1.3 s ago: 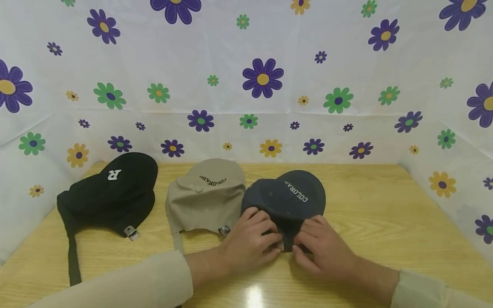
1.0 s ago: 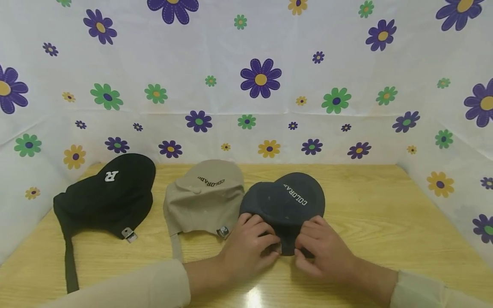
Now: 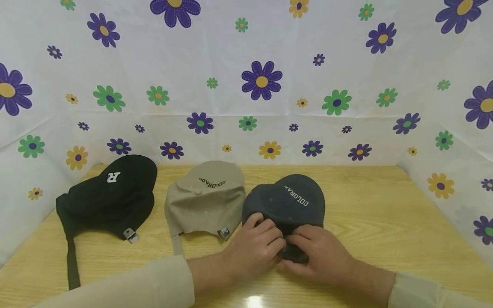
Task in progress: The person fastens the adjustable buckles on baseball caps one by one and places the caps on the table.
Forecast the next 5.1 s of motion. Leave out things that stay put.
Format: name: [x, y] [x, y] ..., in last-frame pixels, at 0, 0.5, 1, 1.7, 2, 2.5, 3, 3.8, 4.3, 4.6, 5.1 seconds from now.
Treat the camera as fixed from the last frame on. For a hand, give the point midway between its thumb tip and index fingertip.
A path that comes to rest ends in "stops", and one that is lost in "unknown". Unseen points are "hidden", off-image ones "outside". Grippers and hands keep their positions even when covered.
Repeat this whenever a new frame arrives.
navy Colorado baseball cap: [284, 208] [284, 208] [286, 208] [287, 208] [287, 208] [288, 208] [289, 208] [294, 214] [321, 208] [342, 206] [376, 194]
left hand: [273, 238] [275, 238] [268, 231] [269, 230] [269, 228] [265, 230] [265, 224] [246, 219] [226, 211] [208, 201] [187, 197]
right hand: [272, 246] [276, 244] [280, 239] [284, 238] [281, 235] [282, 220] [280, 222] [293, 225] [319, 218] [340, 212] [375, 209]

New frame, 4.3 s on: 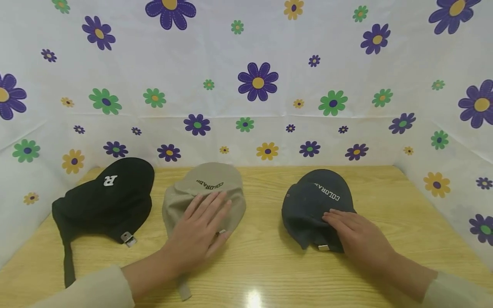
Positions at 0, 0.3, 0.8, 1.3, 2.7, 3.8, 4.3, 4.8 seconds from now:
navy Colorado baseball cap: [318, 209] [339, 206] [373, 194] [387, 188] [391, 191] stops
beige Colorado baseball cap: [204, 201] [204, 201] [208, 199] [208, 201] [212, 202] [245, 210] [264, 215] [264, 215]
left hand: [223, 213] [206, 203] [185, 199] [180, 202] [189, 207] [223, 217] [241, 221] [242, 221]
right hand: [317, 219] [338, 212] [372, 208] [387, 199] [311, 214] [281, 232] [277, 245] [277, 244]

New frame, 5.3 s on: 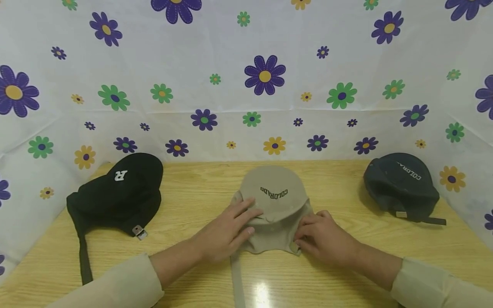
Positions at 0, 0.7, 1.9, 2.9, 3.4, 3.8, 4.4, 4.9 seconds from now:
left hand: [250, 216] [240, 226] [235, 284] [245, 268] [249, 258] [247, 245] [246, 245] [249, 241]
right hand: [284, 238] [286, 237] [280, 245] [279, 238] [277, 237] [274, 234] [268, 238] [267, 239]

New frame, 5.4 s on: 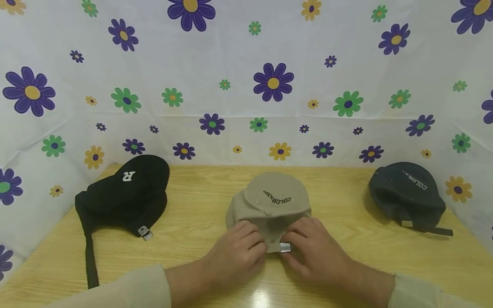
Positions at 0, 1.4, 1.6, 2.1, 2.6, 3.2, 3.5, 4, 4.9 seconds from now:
left hand: [255, 244] [261, 245] [264, 246] [263, 247] [263, 248] [263, 251] [257, 250] stops

